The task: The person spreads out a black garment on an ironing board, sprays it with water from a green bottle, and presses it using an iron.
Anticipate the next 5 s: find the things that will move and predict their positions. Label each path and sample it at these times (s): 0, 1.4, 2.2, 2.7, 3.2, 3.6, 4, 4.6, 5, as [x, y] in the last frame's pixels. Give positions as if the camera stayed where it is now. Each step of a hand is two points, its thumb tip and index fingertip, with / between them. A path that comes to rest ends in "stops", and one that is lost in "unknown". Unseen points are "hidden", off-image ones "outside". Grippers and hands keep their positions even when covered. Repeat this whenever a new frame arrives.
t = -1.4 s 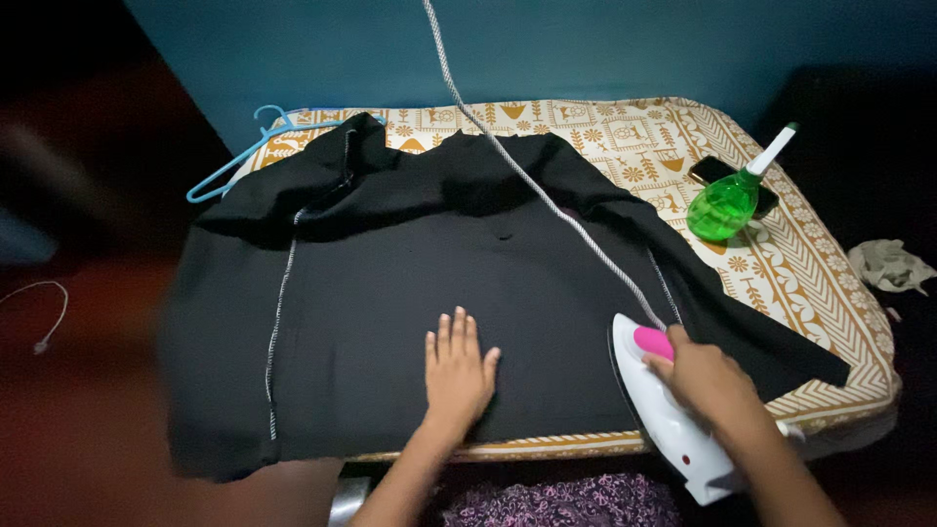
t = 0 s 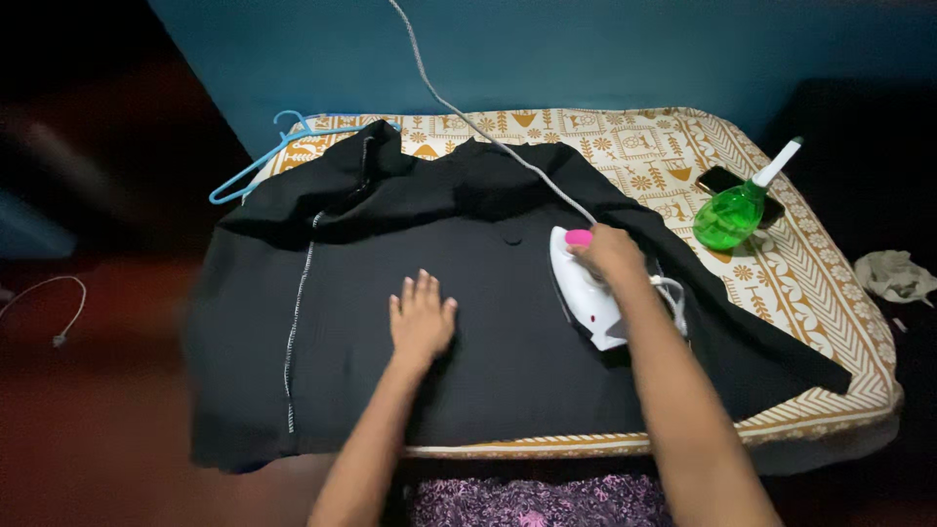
white and pink iron: [593, 287] [625, 302] [572, 350] [499, 371] [567, 370] [644, 364] [649, 378] [613, 387] [550, 390]
left hand: [450, 303]/[428, 277] [396, 291]/[381, 268] [396, 290]/[381, 267] [394, 292]/[382, 270] [391, 290]/[380, 274] [391, 292]/[380, 274] [391, 293]/[381, 275] [378, 304]/[371, 282] [345, 317]/[341, 295]
right hand: [568, 251]/[592, 239] [606, 262]/[634, 254] [544, 316]/[559, 294] [462, 344]/[482, 323] [532, 337]/[556, 318] [611, 326]/[634, 310] [626, 381]/[612, 341] [592, 401]/[574, 358] [534, 410]/[520, 369]

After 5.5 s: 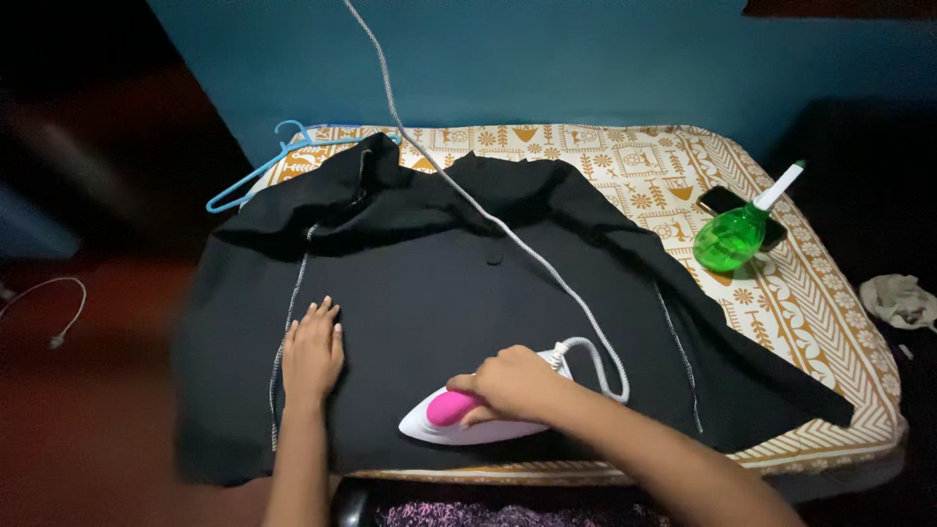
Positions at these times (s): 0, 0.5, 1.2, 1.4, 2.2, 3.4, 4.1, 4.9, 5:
white and pink iron: [483, 408] [633, 434] [502, 434] [472, 435] [553, 412] [473, 351] [397, 321] [367, 377] [365, 390]
left hand: [337, 326]/[336, 307] [338, 327]/[336, 310] [336, 326]/[338, 310] [337, 326]/[338, 311] [334, 365]/[331, 345] [338, 341]/[335, 322] [305, 347]/[303, 326] [192, 352]/[253, 332] [194, 351]/[254, 331]
right hand: [467, 432]/[456, 386] [610, 447]/[594, 399] [471, 457]/[470, 411] [439, 460]/[442, 415] [533, 436]/[529, 395] [442, 360]/[451, 323] [361, 326]/[374, 297] [333, 397]/[342, 358] [332, 414]/[338, 371]

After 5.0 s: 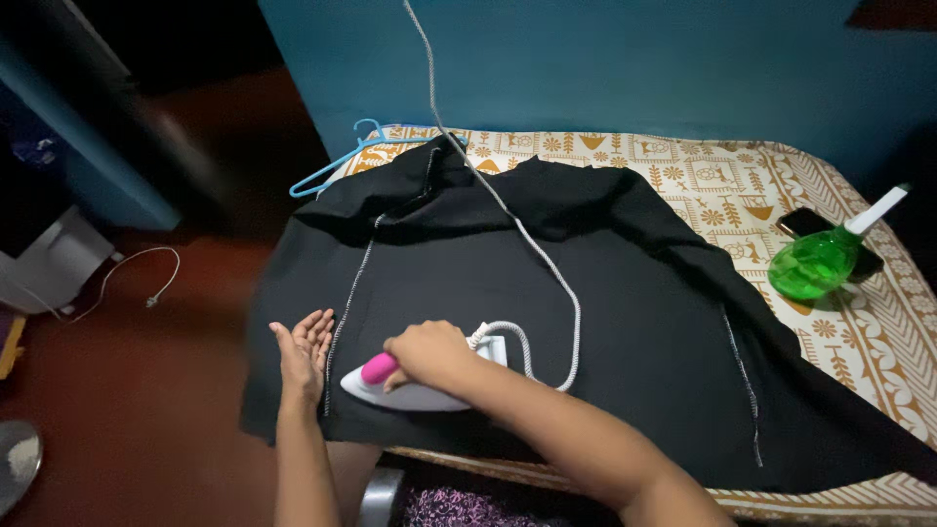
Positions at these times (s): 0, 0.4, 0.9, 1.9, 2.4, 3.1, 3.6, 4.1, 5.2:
white and pink iron: [419, 378] [416, 398] [435, 409] [438, 279] [444, 260] [451, 335] [504, 398] [444, 298] [421, 294]
left hand: [271, 323]/[321, 312] [280, 323]/[324, 313] [285, 321]/[329, 311] [367, 334]/[352, 321] [346, 343]/[345, 324] [339, 344]/[341, 326] [343, 345]/[341, 327] [344, 346]/[343, 328] [332, 382]/[322, 372]
right hand: [387, 396]/[394, 357] [386, 427]/[390, 390] [403, 430]/[416, 403] [409, 276]/[425, 254] [413, 256]/[430, 235] [420, 349]/[431, 314] [487, 420]/[490, 379] [415, 303]/[428, 273] [387, 299]/[402, 271]

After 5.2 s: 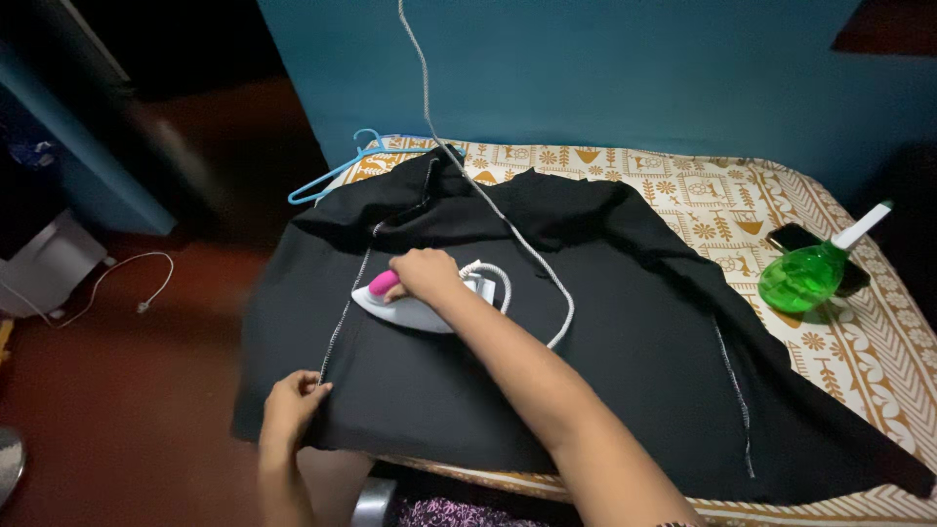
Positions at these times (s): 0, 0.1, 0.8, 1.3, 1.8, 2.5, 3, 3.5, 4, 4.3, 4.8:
white and pink iron: [420, 300] [417, 309] [403, 367] [431, 334] [450, 259] [486, 363] [532, 369] [529, 265] [455, 276] [444, 285] [589, 307]
left hand: [329, 386]/[319, 376] [326, 395]/[317, 388] [313, 409]/[313, 412] [350, 307]/[356, 293] [378, 308]/[373, 291] [387, 307]/[381, 291] [410, 316]/[389, 290] [402, 315]/[385, 290] [389, 305]/[370, 287] stops
right hand: [386, 304]/[401, 276] [383, 314]/[398, 285] [371, 386]/[378, 346] [399, 336]/[418, 307] [419, 252]/[437, 232] [459, 380]/[471, 343] [499, 369]/[523, 340] [498, 259]/[518, 238] [426, 269]/[445, 251] [420, 266]/[437, 255] [564, 273]/[593, 263]

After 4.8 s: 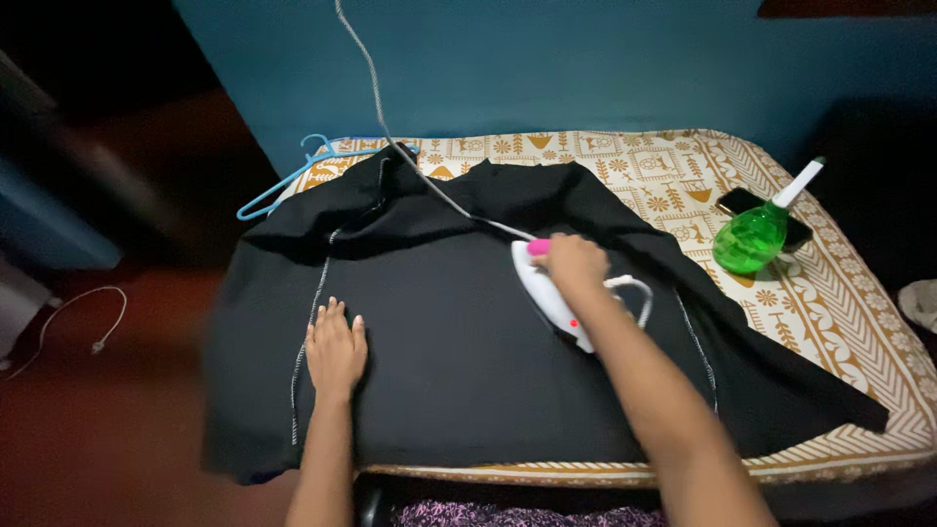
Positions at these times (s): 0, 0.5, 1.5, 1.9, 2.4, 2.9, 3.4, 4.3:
white and pink iron: [558, 294] [641, 306] [454, 369] [456, 399] [596, 382] [657, 372] [632, 394] [614, 284]
left hand: [357, 319]/[337, 303] [354, 320]/[335, 304] [308, 313]/[323, 302] [300, 314]/[318, 302] [309, 316]/[324, 305] [313, 318]/[328, 307] [326, 314]/[335, 304] [329, 318]/[335, 306]
right hand: [530, 263]/[558, 249] [618, 269]/[652, 265] [414, 375]/[437, 345] [418, 397]/[438, 367] [556, 360]/[586, 339] [620, 356]/[645, 336] [609, 402]/[618, 364] [580, 266]/[605, 248]

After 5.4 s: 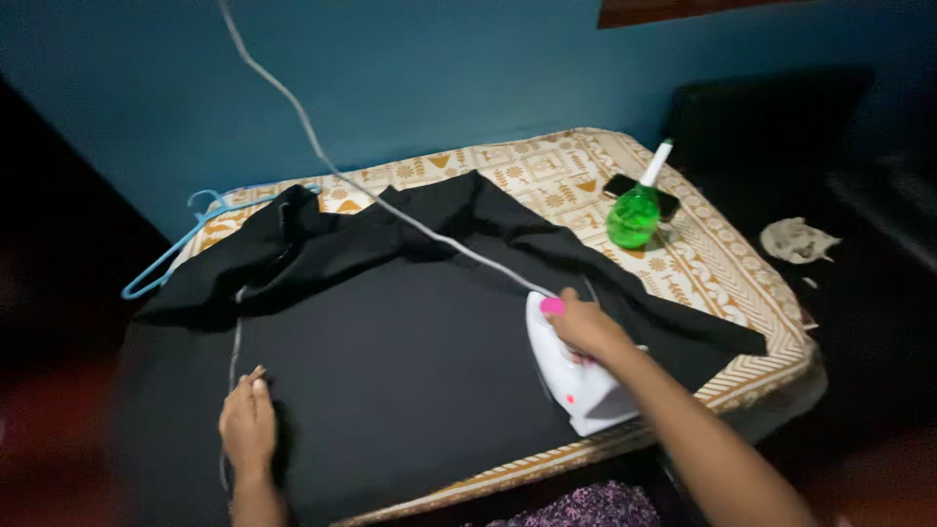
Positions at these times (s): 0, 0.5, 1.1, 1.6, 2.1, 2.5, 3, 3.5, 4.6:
white and pink iron: [580, 363] [519, 349] [454, 361] [399, 381] [329, 405] [327, 417] [453, 380] [555, 356] [466, 377]
left hand: [258, 383]/[260, 369] [262, 381]/[264, 367] [255, 384]/[260, 370] [221, 391]/[242, 371] [156, 445]/[197, 395] [178, 415]/[211, 378] [239, 388]/[241, 371] [232, 390]/[237, 373] [203, 394]/[231, 372]
right hand: [553, 312]/[571, 308] [488, 301]/[505, 298] [421, 317]/[437, 312] [363, 338]/[379, 329] [281, 369]/[302, 356] [296, 376]/[309, 359] [418, 337]/[437, 328] [531, 313]/[553, 304] [427, 347]/[444, 330]

